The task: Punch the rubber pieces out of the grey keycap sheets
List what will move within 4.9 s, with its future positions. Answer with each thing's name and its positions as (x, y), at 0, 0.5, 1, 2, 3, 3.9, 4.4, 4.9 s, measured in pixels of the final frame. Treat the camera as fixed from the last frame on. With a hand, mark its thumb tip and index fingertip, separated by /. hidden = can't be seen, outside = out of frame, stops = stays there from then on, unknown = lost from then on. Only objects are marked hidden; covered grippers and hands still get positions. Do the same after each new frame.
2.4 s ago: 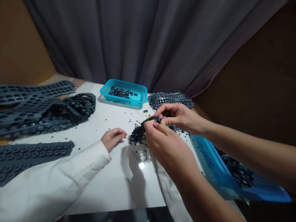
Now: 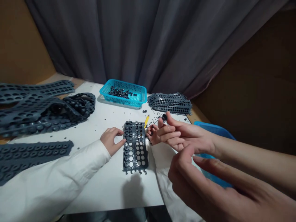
short grey perforated rubber keycap sheet: (135, 146) (135, 146) (127, 139) (127, 134) (125, 134) (129, 133) (129, 136) (126, 138)
left hand: (125, 139)/(123, 135) (125, 139)/(124, 137) (121, 129)/(116, 129) (125, 133)/(119, 120) (122, 138)/(128, 125) (127, 140)/(128, 141) (126, 139)/(125, 145) (124, 133)/(123, 136)

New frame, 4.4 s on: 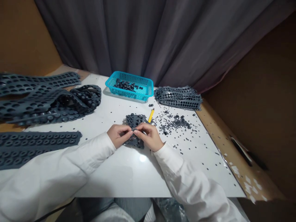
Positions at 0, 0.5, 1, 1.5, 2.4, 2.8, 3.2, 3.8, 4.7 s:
short grey perforated rubber keycap sheet: (135, 129) (132, 131) (136, 127) (134, 124) (135, 122) (134, 130) (134, 129) (134, 128) (135, 126)
left hand: (133, 132)/(131, 138) (130, 126)/(129, 129) (135, 134)/(136, 131) (129, 120)/(129, 121) (132, 120)/(131, 124) (129, 131)/(129, 138) (130, 136)/(131, 139) (128, 135)/(129, 139) (127, 131)/(128, 137)
right hand: (134, 132)/(134, 133) (148, 118)/(148, 119) (140, 128)/(138, 125) (146, 92)/(146, 86) (159, 120)/(147, 120) (127, 137)/(125, 130) (130, 134)/(130, 133) (130, 133)/(129, 130) (145, 118)/(146, 119)

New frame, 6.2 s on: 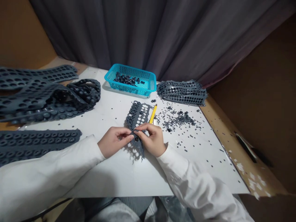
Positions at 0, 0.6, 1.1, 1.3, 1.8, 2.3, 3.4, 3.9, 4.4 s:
short grey perforated rubber keycap sheet: (138, 126) (137, 124) (139, 122) (138, 120) (136, 120) (137, 120) (137, 122) stops
left hand: (133, 136)/(132, 141) (134, 135)/(130, 141) (132, 131)/(130, 136) (131, 130)/(131, 133) (133, 135)/(128, 138) (132, 130)/(130, 136) (132, 133)/(130, 136) (133, 133)/(128, 140) (132, 136)/(129, 141)
right hand: (136, 131)/(136, 131) (135, 128)/(137, 127) (149, 83)/(149, 82) (143, 85)/(144, 81) (131, 131)/(130, 127) (134, 125)/(135, 128) (147, 125)/(139, 127) (133, 137)/(133, 130) (134, 137)/(133, 129)

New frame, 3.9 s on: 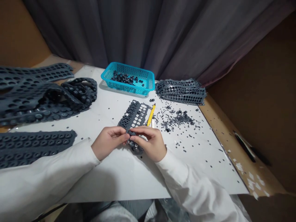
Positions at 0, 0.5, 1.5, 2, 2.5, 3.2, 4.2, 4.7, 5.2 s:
short grey perforated rubber keycap sheet: (135, 123) (134, 124) (134, 124) (133, 123) (127, 134) (123, 136) (125, 142) (126, 138) (126, 139)
left hand: (130, 135)/(125, 142) (129, 138)/(126, 142) (128, 136)/(125, 142) (127, 136)/(122, 141) (110, 152)/(103, 154) (130, 119)/(129, 114) (133, 126)/(131, 132) (132, 124)/(133, 124) (130, 121)/(131, 117)
right hand: (130, 138)/(130, 131) (131, 138)/(130, 130) (141, 122)/(140, 125) (145, 122)/(139, 124) (148, 80)/(149, 76) (137, 109)/(135, 107) (142, 112)/(141, 115) (149, 104)/(145, 104) (150, 88)/(148, 87)

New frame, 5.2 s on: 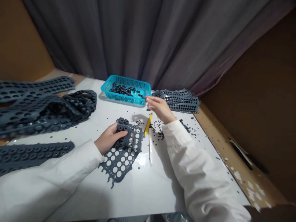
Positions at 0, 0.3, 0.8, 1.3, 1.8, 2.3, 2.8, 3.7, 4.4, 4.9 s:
short grey perforated rubber keycap sheet: (123, 149) (125, 149) (124, 153) (124, 153) (123, 151) (123, 150) (126, 139) (125, 137) (129, 137) (128, 136)
left hand: (127, 132)/(128, 127) (127, 129)/(130, 128) (127, 130)/(130, 135) (128, 128)/(124, 137) (125, 126)/(121, 136) (128, 134)/(130, 122) (127, 132)/(128, 116) (128, 133)/(123, 113) (130, 130)/(129, 114) (127, 133)/(123, 114)
right hand: (146, 100)/(144, 98) (142, 96)/(143, 91) (129, 130)/(128, 126) (131, 122)/(132, 123) (147, 112)/(145, 112) (142, 118)/(138, 117) (138, 127)/(135, 129) (129, 126)/(130, 129) (133, 117)/(133, 120) (148, 109)/(146, 111)

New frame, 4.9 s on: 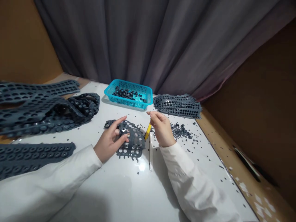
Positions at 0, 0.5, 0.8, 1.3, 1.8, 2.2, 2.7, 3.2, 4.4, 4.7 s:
short grey perforated rubber keycap sheet: (129, 139) (129, 141) (126, 146) (129, 149) (128, 151) (127, 151) (127, 154) (129, 154) (128, 149) (127, 150)
left hand: (128, 136)/(125, 117) (128, 139)/(121, 116) (125, 132)/(124, 125) (128, 137)/(124, 121) (129, 141)/(127, 122) (128, 136)/(126, 124) (129, 139)/(128, 126) (128, 141)/(129, 130) (127, 137)/(126, 120) (128, 139)/(124, 119)
right hand: (150, 113)/(147, 115) (142, 121)/(138, 121) (143, 120)/(140, 121) (138, 125)/(145, 129) (129, 136)/(129, 132) (128, 138)/(129, 135) (128, 136)/(130, 141) (147, 115)/(147, 119) (128, 140)/(128, 133) (127, 138)/(127, 137)

